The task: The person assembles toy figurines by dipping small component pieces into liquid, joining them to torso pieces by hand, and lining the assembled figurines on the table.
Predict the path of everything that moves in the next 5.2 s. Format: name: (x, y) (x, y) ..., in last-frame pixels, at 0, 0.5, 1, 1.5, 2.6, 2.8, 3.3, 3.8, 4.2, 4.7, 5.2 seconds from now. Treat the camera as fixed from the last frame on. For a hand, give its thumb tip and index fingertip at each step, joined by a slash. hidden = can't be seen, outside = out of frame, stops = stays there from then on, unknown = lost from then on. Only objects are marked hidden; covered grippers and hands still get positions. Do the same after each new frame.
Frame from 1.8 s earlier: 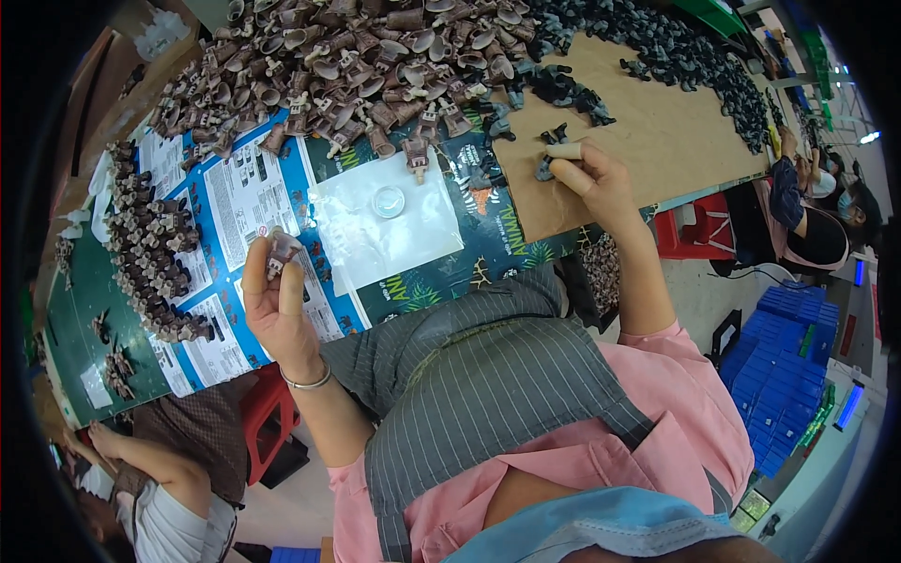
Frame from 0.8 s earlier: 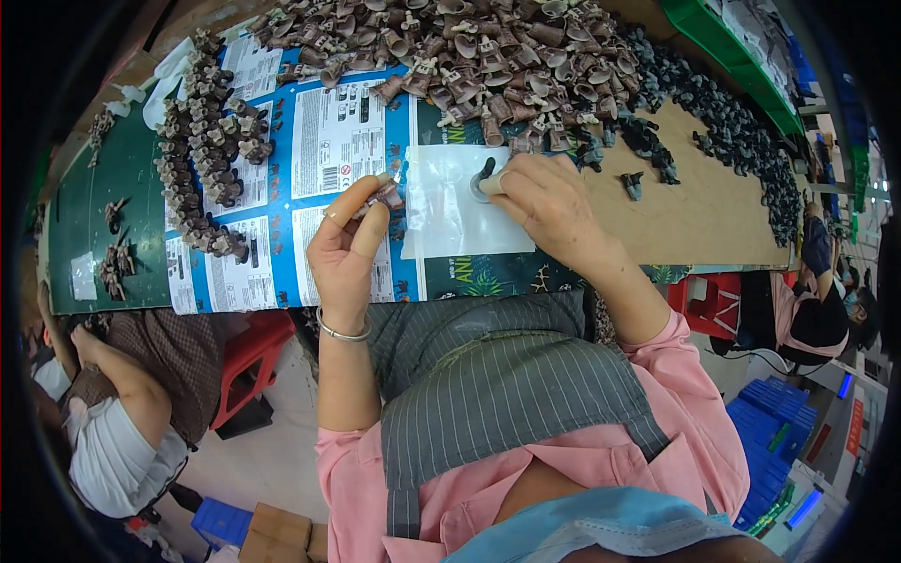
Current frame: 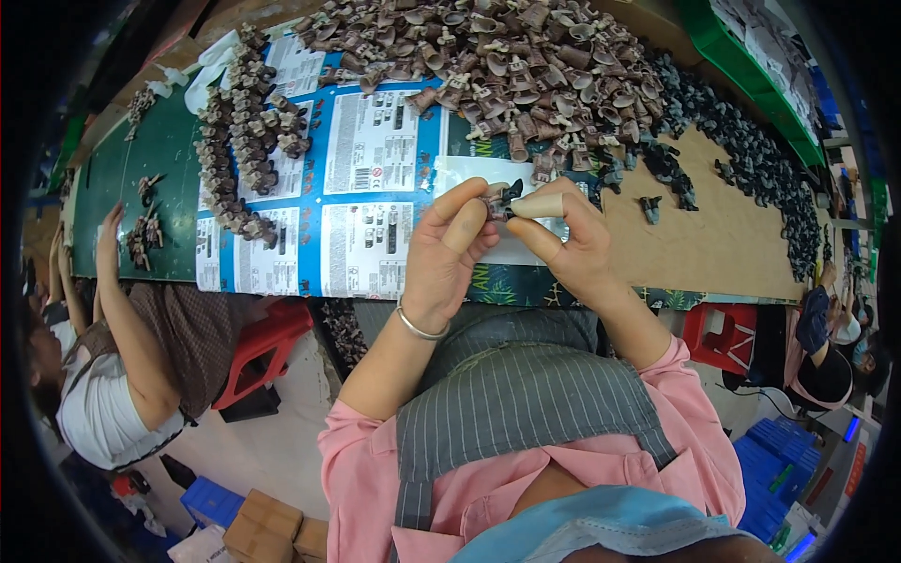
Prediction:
brown figurine torso: (491, 204) (420, 215) (386, 200) (355, 187) hidden hidden hidden hidden hidden hidden hidden
grey and black figurine legs: (510, 198) (434, 209) (401, 196) (370, 184) hidden hidden hidden hidden hidden hidden hidden
brown figurine torso: (421, 100) (421, 100) (421, 100) (421, 100) (417, 113) (401, 134) (392, 194) (403, 208) (403, 209) (429, 211) (443, 211)
grey and black figurine legs: (650, 208) (650, 208) (650, 208) (650, 208) (620, 227) (635, 225) (627, 207) (618, 200) (616, 194) (506, 193) (517, 193)
left hand: (478, 210)/(482, 184) (429, 219)/(420, 185) (448, 235)/(440, 199) (373, 190)/(354, 162) (418, 126)/(420, 88) (403, 142)/(405, 107) (383, 196)/(373, 163) (388, 217)/(383, 182) (394, 219)/(385, 186) (426, 228)/(413, 191) (440, 222)/(431, 189)
right hand: (513, 226)/(518, 207) (452, 243)/(458, 237) (442, 232)/(440, 218) (545, 216)/(548, 199) (620, 216)/(612, 204) (639, 212)/(638, 201) (638, 219)/(635, 206) (614, 222)/(635, 218) (620, 214)/(625, 199) (529, 220)/(518, 203) (534, 214)/(530, 197)

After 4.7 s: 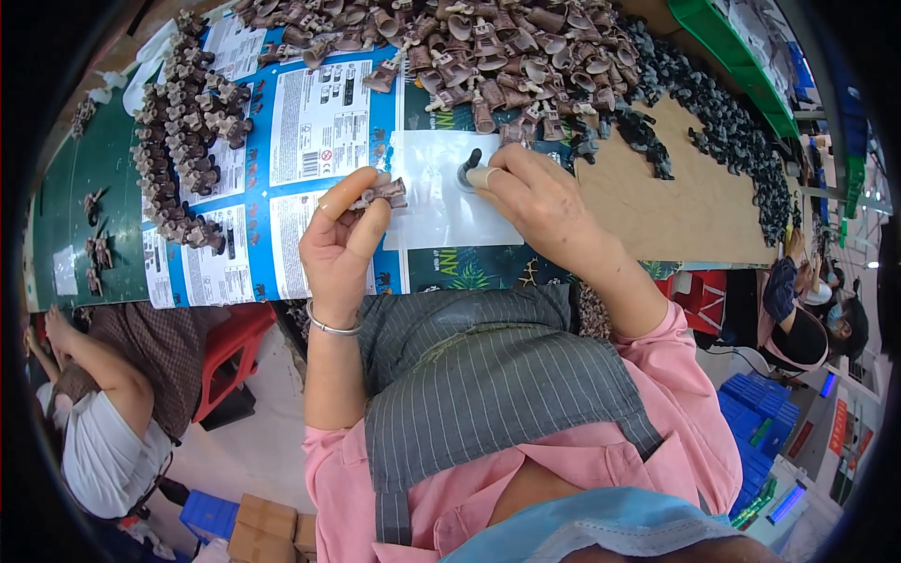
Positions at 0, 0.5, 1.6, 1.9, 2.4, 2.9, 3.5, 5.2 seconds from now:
brown figurine torso: (386, 193) (400, 191) hidden hidden (241, 150) hidden hidden hidden
grey and black figurine legs: (470, 167) (482, 168) hidden hidden (257, 148) hidden hidden hidden
brown figurine torso: (381, 76) (381, 76) (381, 76) (381, 76) (381, 76) (381, 76) (318, 155) (455, 179)
grey and black figurine legs: (550, 181) (550, 181) (550, 181) (550, 181) (550, 181) (550, 181) (547, 177) (484, 171)
left hand: (383, 212)/(367, 172) (398, 205)/(386, 168) (382, 211)/(367, 178) (383, 211)/(369, 177) (269, 144)/(228, 117) (352, 86)/(334, 38) (342, 156)/(330, 122) (433, 178)/(433, 149)
right hand: (497, 195)/(484, 178) (501, 188)/(497, 169) (374, 215)/(374, 199) (373, 215)/(375, 201) (564, 186)/(570, 171) (596, 201)/(596, 186) (553, 199)/(571, 184) (493, 198)/(502, 179)

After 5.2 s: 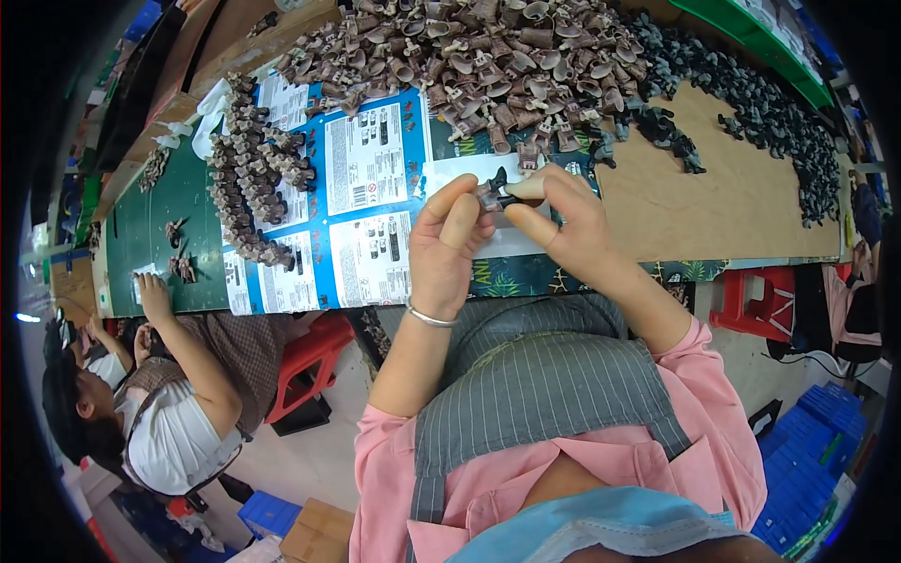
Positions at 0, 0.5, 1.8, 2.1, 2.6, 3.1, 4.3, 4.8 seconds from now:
brown figurine torso: (483, 198) (377, 239) (313, 204) (286, 187) hidden hidden hidden hidden
grey and black figurine legs: (503, 189) (399, 229) (335, 196) hidden hidden hidden hidden hidden
brown figurine torso: hidden hidden hidden hidden hidden hidden (426, 199) (482, 202)
grey and black figurine legs: (604, 151) (604, 151) (604, 151) (604, 151) (607, 156) (577, 195) (503, 184) (519, 178)
left hand: (460, 200)/(461, 175) (392, 238)/(373, 208) (342, 197)/(288, 175) (311, 180)/(258, 163) (445, 148)/(465, 112) (479, 157)/(498, 134) (418, 215)/(411, 187) (472, 214)/(467, 186)
right hand: (514, 212)/(520, 194) (431, 248)/(430, 238) (592, 192)/(592, 175) (610, 189)/(608, 176) (606, 173)/(612, 146) (578, 218)/(587, 194) (517, 203)/(524, 193) (536, 192)/(536, 179)

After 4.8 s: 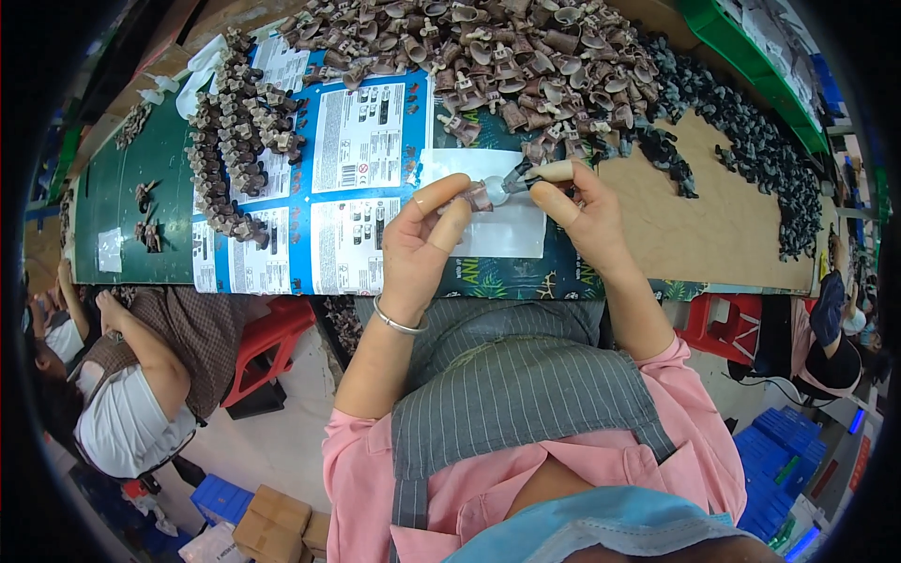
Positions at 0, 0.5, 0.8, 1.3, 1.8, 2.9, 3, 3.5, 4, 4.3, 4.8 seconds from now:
brown figurine torso: (476, 197) (437, 197) (403, 222) (343, 207) (291, 195) (246, 200) (244, 199) (251, 208) (301, 194) (296, 194) (321, 206)
grey and black figurine legs: (517, 177) (467, 197) (421, 193) (356, 191) (306, 192) hidden hidden (267, 224) (314, 185) (315, 194) (343, 207)
left hand: (464, 209)/(462, 179) (453, 204)/(441, 173) (418, 226)/(413, 193) (425, 230)/(416, 207) (313, 190)/(284, 160) (267, 200)/(251, 170) (263, 196)/(248, 171) (269, 204)/(254, 181) (309, 212)/(304, 168) (277, 190)/(284, 174) (303, 209)/(313, 186)
right hand: (530, 194)/(532, 180) (480, 229)/(486, 210) (431, 234)/(437, 216) (417, 230)/(409, 217) (589, 153)/(598, 132) (616, 155)/(624, 138) (615, 156)/(623, 140) stops

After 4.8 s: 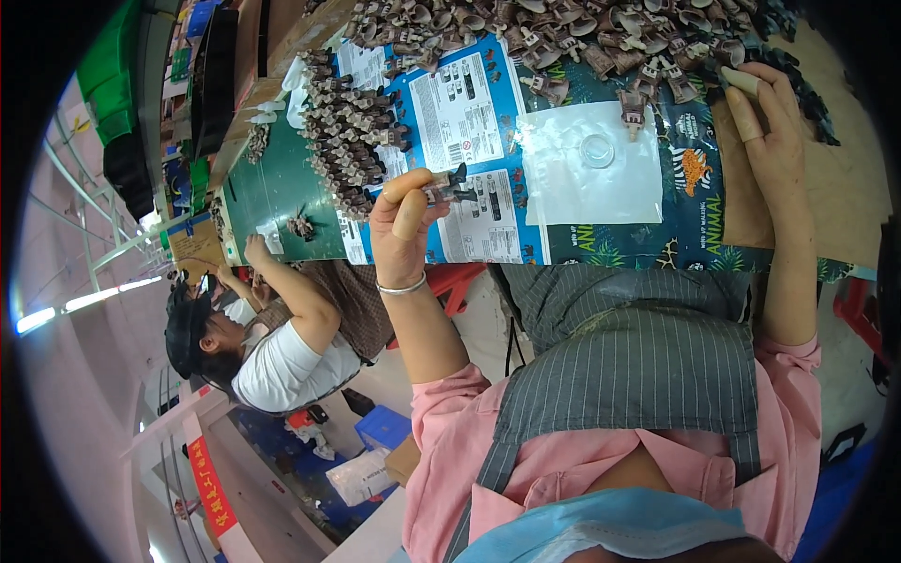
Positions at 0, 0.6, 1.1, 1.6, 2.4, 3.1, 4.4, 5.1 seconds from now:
brown figurine torso: (434, 189) (406, 176) stops
grey and black figurine legs: (458, 184) (421, 172) stops
brown figurine torso: (546, 89) (546, 89) (546, 89) (529, 100) (479, 173) (495, 174) (565, 156) (501, 193)
grey and black figurine legs: hidden hidden hidden (736, 78) (736, 116) (724, 115) (622, 133) (516, 179)
left hand: (415, 196)/(420, 175) (412, 186)/(408, 162) (421, 181)/(415, 160) (536, 115)/(528, 87) (470, 190)/(460, 160) (482, 191)/(474, 163) (560, 170)/(552, 139) (527, 192)/(505, 161)
right hand: (734, 92)/(734, 72) (734, 89)/(736, 72) (737, 88)/(736, 65) (767, 109)/(762, 85) (743, 143)/(755, 130) (725, 138)/(729, 124) (639, 160)/(639, 137) (561, 203)/(564, 188)

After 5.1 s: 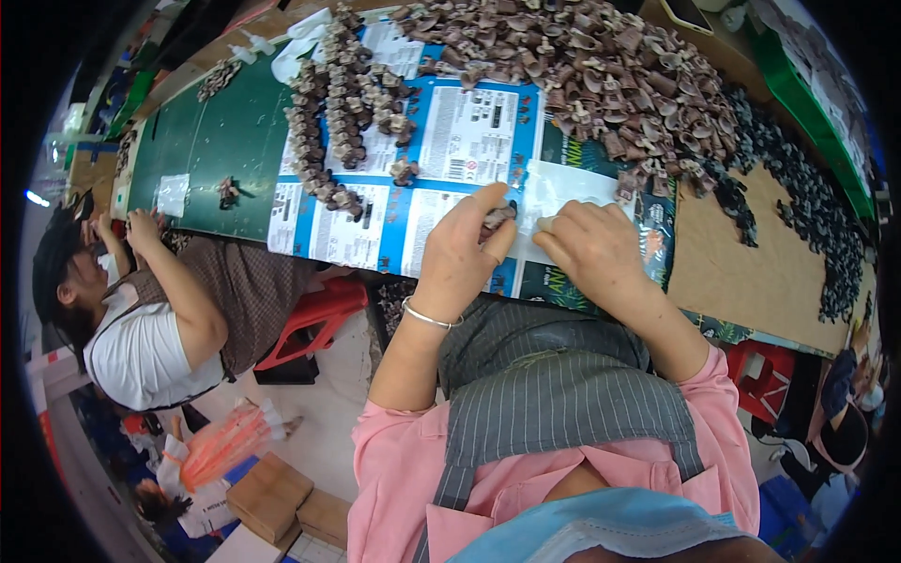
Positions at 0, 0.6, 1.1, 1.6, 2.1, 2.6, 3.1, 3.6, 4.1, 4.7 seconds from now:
brown figurine torso: (494, 218) (426, 200) (374, 188) (349, 167) hidden hidden hidden hidden hidden hidden
grey and black figurine legs: (510, 211) (441, 196) (390, 188) hidden hidden hidden hidden hidden hidden hidden
brown figurine torso: hidden hidden hidden hidden hidden (533, 148) (497, 169) hidden hidden (456, 179)
grey and black figurine legs: hidden hidden hidden hidden hidden hidden (741, 264) (732, 269) (722, 277) (654, 252)
left hand: (514, 226)/(509, 191) (521, 239)/(518, 205) (406, 173)/(354, 138) (374, 151)/(333, 115) (550, 130)/(572, 103) (521, 167)/(535, 139) (484, 184)/(496, 151) (489, 167)/(492, 144) (471, 192)/(497, 172) (452, 197)/(444, 162)
right hand: (543, 244)/(552, 231) (518, 239)/(519, 228) (642, 236)/(650, 226) (718, 236)/(730, 223) (732, 219)/(743, 197) (702, 248)/(709, 216) (731, 265)/(739, 251) (716, 287)/(726, 277) (706, 281)/(717, 264) (662, 263)/(670, 242)

